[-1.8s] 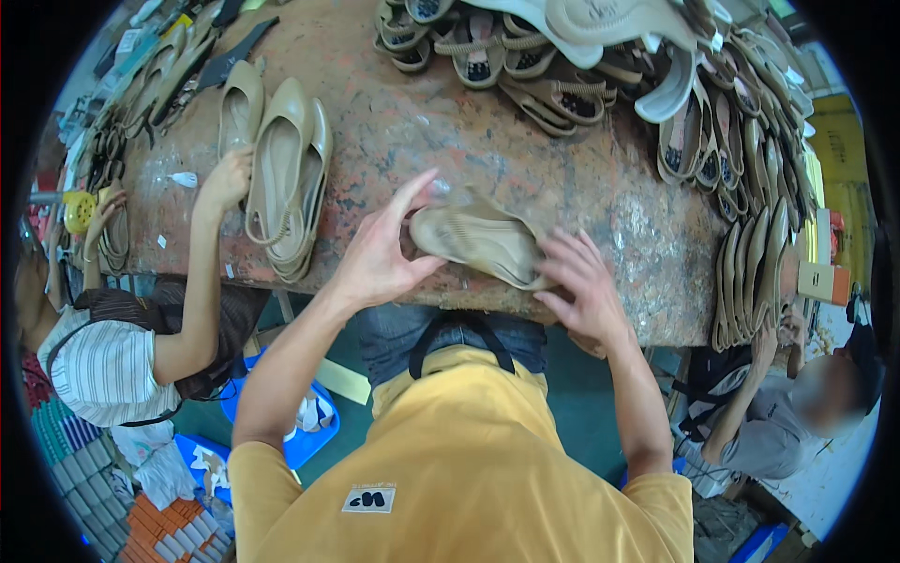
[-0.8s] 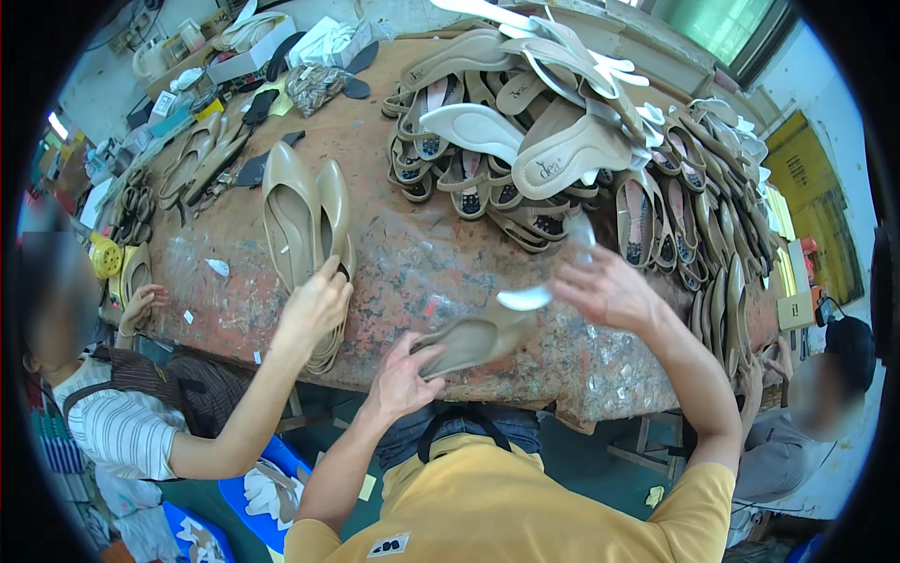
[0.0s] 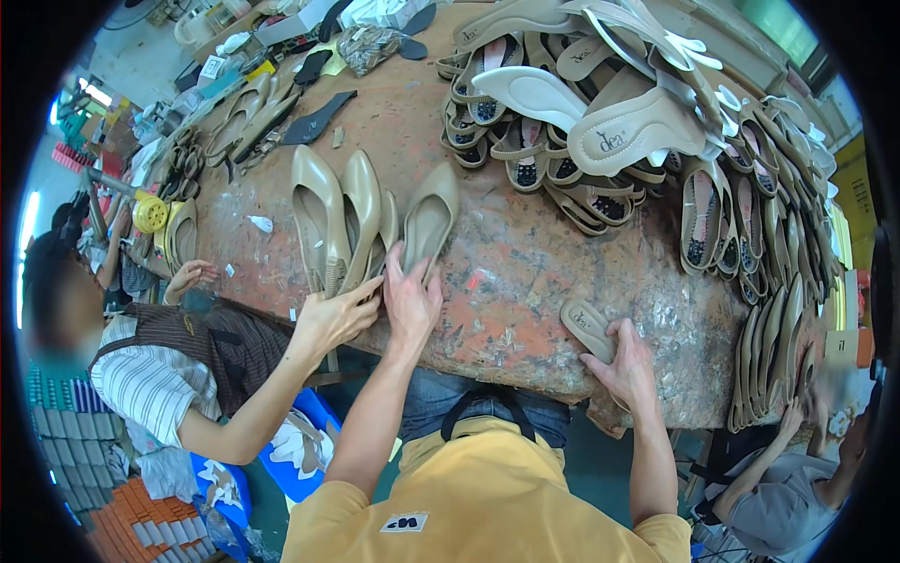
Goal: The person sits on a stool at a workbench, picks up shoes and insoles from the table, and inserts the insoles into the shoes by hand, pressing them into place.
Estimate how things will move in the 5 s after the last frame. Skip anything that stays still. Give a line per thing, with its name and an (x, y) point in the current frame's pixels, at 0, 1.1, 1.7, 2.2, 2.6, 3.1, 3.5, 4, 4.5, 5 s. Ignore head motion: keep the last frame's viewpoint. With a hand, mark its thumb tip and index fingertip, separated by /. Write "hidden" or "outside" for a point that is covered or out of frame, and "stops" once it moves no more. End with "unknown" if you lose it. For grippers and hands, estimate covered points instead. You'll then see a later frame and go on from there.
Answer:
tan slingback shoe: (429, 218) (367, 215) stops
beige insole with white underside: (427, 229) (367, 219) stops
tan slingback shoe: hidden (510, 351) (518, 351) (511, 349) (524, 348) (551, 343) (528, 349) (544, 351) (579, 338) (522, 344)
beige insole with white underside: (596, 338) (570, 343) (497, 352) (501, 349) (527, 350) (525, 342) (525, 347) (544, 353) (526, 352) (508, 350)
left hand: (434, 276)/(428, 257) (448, 323)/(454, 317) (464, 354)/(458, 338) (462, 334)/(459, 332) (482, 366)/(503, 342) (493, 383)/(514, 359) (521, 390)/(575, 356) (486, 364)/(533, 333) (549, 351)/(605, 312) (481, 365)/(514, 311)
right hand: (591, 356)/(615, 333) (586, 362)/(606, 344) (510, 366)/(499, 346) (524, 369)/(517, 338) (542, 366)/(544, 326) (519, 377)/(521, 349) (565, 384)/(586, 320) (558, 383)/(585, 316) (584, 398)/(589, 373) (748, 389)/(778, 381)

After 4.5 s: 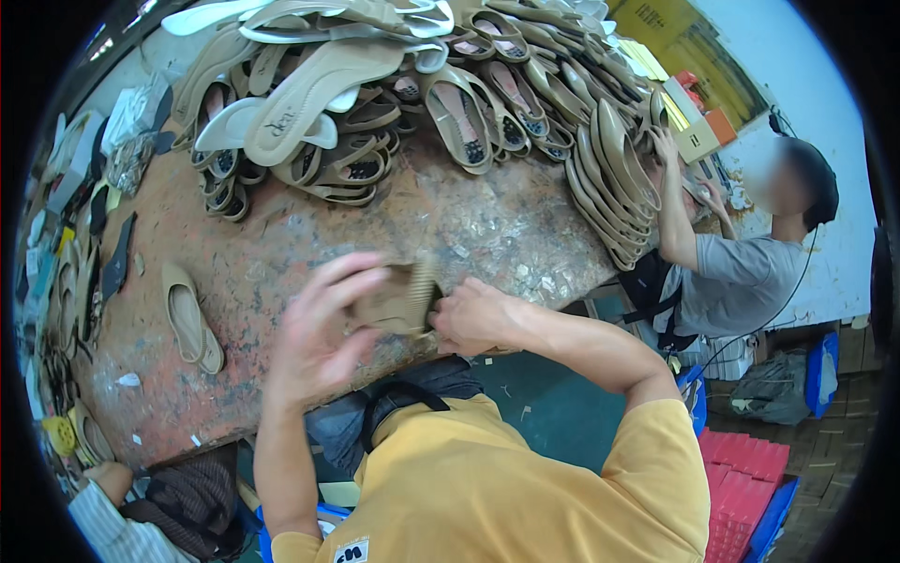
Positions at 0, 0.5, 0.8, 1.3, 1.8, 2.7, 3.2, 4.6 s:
tan slingback shoe: (398, 298) (364, 337) (190, 280) (184, 314) hidden hidden hidden hidden
beige insole with white underside: (371, 339) (360, 344) (191, 288) (189, 320) hidden hidden hidden hidden
stack of nested tan shoes: (613, 183) (613, 172) (588, 221) (234, 253) (169, 319) stops
beige insole with white underside: hidden hidden hidden hidden hidden (435, 305) (405, 377) (379, 334)
beige insole with white underside: (228, 127) (228, 127) (228, 127) (228, 127) (228, 127) (387, 205) (348, 250) (217, 275)
left hand: (367, 330)/(374, 266) (349, 379)/(335, 315) (235, 339)/(198, 319) (227, 338)/(202, 332) (193, 379)/(166, 354) (358, 206)/(345, 178) (360, 297)/(360, 283) (321, 351)/(321, 343)
right hand: (456, 341)/(445, 317) (615, 225)/(640, 200) (592, 288)/(618, 257) (290, 315)/(276, 274) (194, 331)/(160, 309) (457, 301)/(430, 294) (460, 387)/(434, 387) (404, 337)/(394, 326)

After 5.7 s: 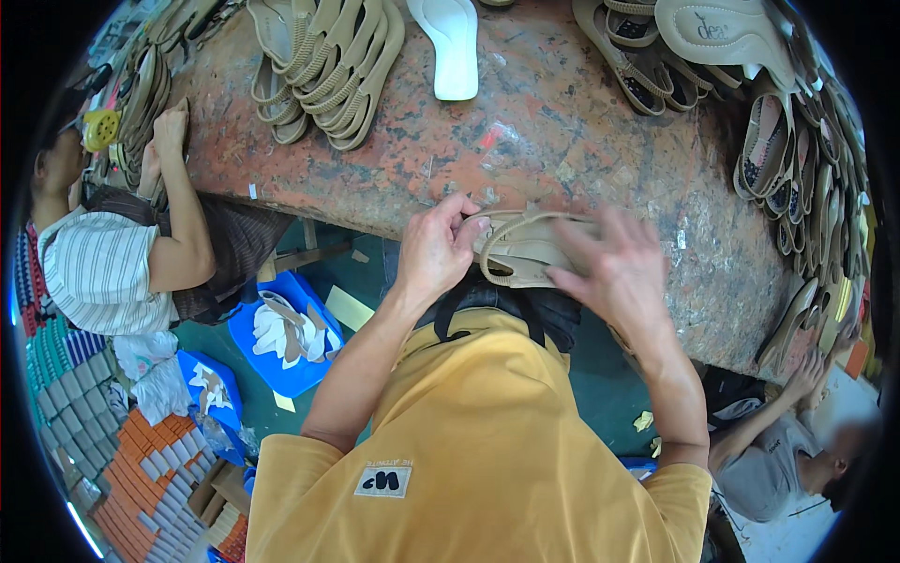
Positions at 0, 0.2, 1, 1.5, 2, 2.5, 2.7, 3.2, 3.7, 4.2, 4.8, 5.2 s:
beige insole with white underside: (534, 251) (547, 245) (553, 238) (591, 251) (568, 235) (565, 223) (563, 218) (559, 204) (575, 217) (190, 47) (257, 40) (257, 42)
tan slingback shoe: (541, 251) (553, 245) (591, 250) (574, 246) (571, 237) (709, 291) (712, 309) (563, 205) (578, 217) (179, 42) (256, 34) (255, 37)
beige insole with white underside: (450, 42) (450, 42) (450, 42) (450, 42) (450, 42) (450, 42) (450, 42) (450, 42) (448, 24) (548, 163) (646, 261) (684, 262)
left hand: (482, 219)/(470, 218) (478, 223)/(468, 216) (498, 284)/(543, 244) (507, 297)/(581, 258) (550, 288)/(612, 265) (697, 296)/(768, 259) (698, 326)/(768, 310) (496, 149)/(495, 134) (519, 235)/(571, 190) (240, 24)/(194, 33) (290, 76)/(275, 66) (297, 70)/(273, 57)
right hand: (563, 268)/(563, 226) (574, 263)/(582, 216) (542, 278)/(553, 235) (601, 280)/(648, 213) (602, 277)/(649, 211) (644, 295)/(647, 246) (644, 313)/(643, 247) (606, 274)/(596, 242) (485, 78)/(447, 49) (573, 154)/(571, 122) (638, 253)/(656, 234) (667, 275)/(693, 239)

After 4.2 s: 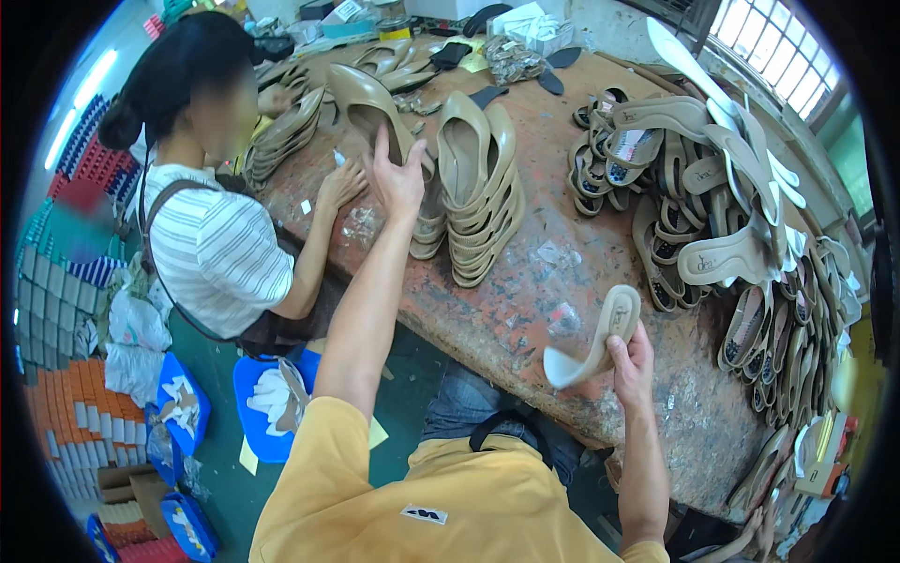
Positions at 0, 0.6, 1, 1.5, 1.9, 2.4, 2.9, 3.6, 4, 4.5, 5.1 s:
stack of nested tan shoes: (480, 187) (480, 187) (480, 187) (483, 194) (501, 189) (474, 162) stops
beige insole with white underside: (380, 131) (417, 157) (419, 160) (421, 165) (438, 178) (451, 165) stops
tan slingback shoe: (374, 120) (419, 152) (419, 154) (422, 158) (439, 171) (451, 165) stops
beige insole with white underside: (602, 338) (643, 415) (671, 416) (630, 400) (630, 400) (630, 400) (650, 422) (672, 417) (584, 387) (567, 382) (580, 387)
tan slingback shoe: hidden hidden hidden hidden hidden hidden (659, 281) (590, 392) (581, 388) stops
left hand: (427, 145)/(390, 123) (427, 203)/(417, 187) (435, 202)/(420, 180) (438, 211)/(419, 192) (447, 222)/(437, 203) (441, 201)/(422, 176) (658, 291)/(640, 264) (547, 357)/(557, 350) (519, 374)/(521, 360) (525, 377)/(524, 364) (536, 360)/(529, 358)
right hand: (611, 336)/(614, 314) (637, 413)/(653, 401) (657, 429)/(681, 403) (454, 238)/(449, 197) (464, 245)/(506, 200) (505, 267)/(509, 214) (638, 415)/(654, 396) (671, 419)/(696, 406) (587, 404)/(585, 390) (563, 396)/(554, 375) (588, 411)/(599, 379)

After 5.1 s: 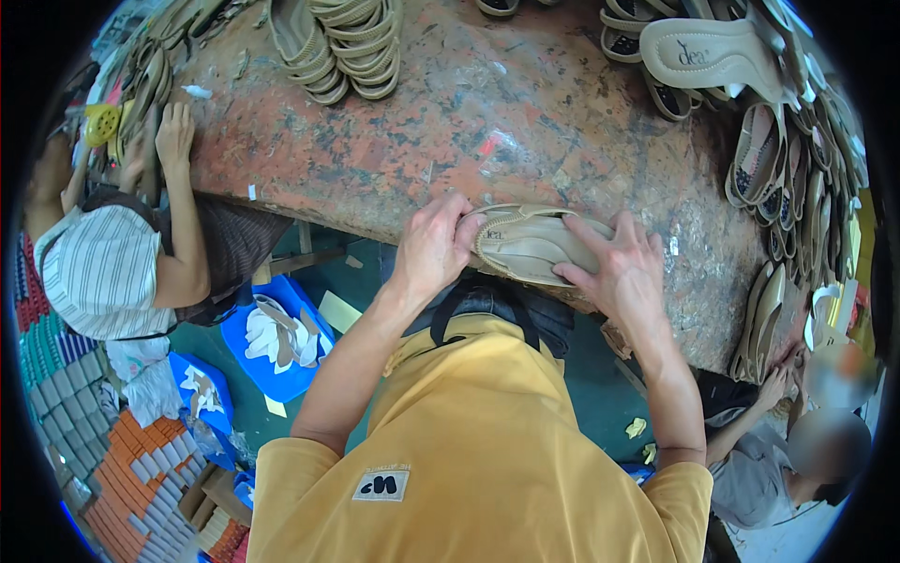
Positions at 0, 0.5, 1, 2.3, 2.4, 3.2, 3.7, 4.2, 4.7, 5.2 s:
beige insole with white underside: (537, 246) (575, 249) (545, 242) hidden hidden (197, 10) (271, 15) stops
tan slingback shoe: (546, 246) (565, 250) (578, 256) (610, 246) (583, 235) (197, 5) (271, 14) stops
beige insole with white underside: (710, 58) (710, 58) (710, 58) (710, 58) (710, 58) (696, 44) (674, 58) (671, 75) (633, 281) (662, 285)
left hand: (477, 215)/(467, 214) (501, 280)/(552, 244) (487, 283)/(536, 242) (576, 274)/(656, 218) (538, 256)/(610, 186) outside/(201, 12) outside (726, 8)/(714, 0) outside (466, 136)/(486, 129)
right hand: (564, 268)/(568, 224) (594, 265)/(614, 227) (534, 285)/(542, 244) (628, 301)/(623, 268) (635, 299)/(626, 265) (737, 85)/(757, 10) (730, 72)/(721, 24) (728, 107)/(737, 106) (636, 292)/(639, 255) (658, 285)/(683, 282)

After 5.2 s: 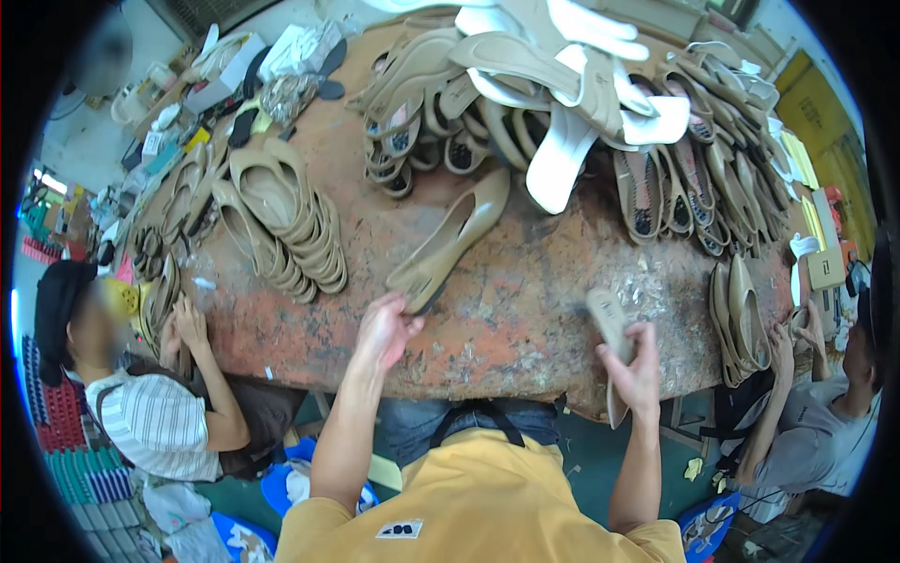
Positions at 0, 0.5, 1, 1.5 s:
beige insole with white underside: (613, 345) (487, 355) (455, 365) (460, 363)
tan slingback shoe: (450, 242) (476, 361) (474, 362) (485, 359)
left hand: (407, 301)/(421, 289) (414, 363)/(414, 348) (426, 378)/(420, 359) (428, 368)/(423, 359)
right hand: (603, 348)/(626, 334) (514, 366)/(503, 350) (477, 369)/(456, 355) (475, 370)/(454, 354)

